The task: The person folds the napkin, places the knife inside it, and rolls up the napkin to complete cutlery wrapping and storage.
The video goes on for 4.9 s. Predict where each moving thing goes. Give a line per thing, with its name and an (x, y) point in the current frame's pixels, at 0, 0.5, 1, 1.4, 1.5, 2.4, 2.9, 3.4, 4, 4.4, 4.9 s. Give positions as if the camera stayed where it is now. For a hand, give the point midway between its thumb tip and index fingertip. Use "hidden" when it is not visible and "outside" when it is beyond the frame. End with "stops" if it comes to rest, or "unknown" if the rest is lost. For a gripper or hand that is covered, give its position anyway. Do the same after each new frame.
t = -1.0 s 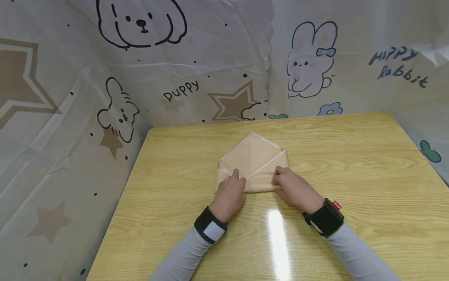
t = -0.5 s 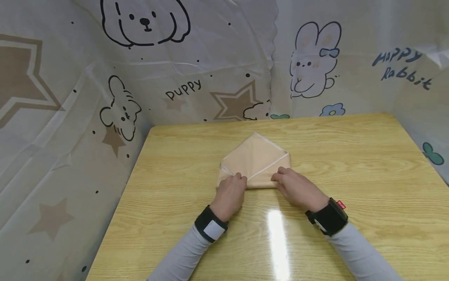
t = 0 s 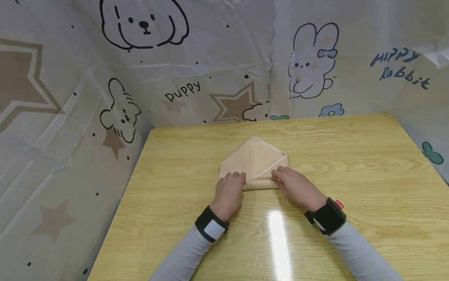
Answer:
peach cloth napkin: (253, 166) (253, 169) (255, 171) (256, 171) (256, 171) (256, 172) (256, 174) (257, 175) stops

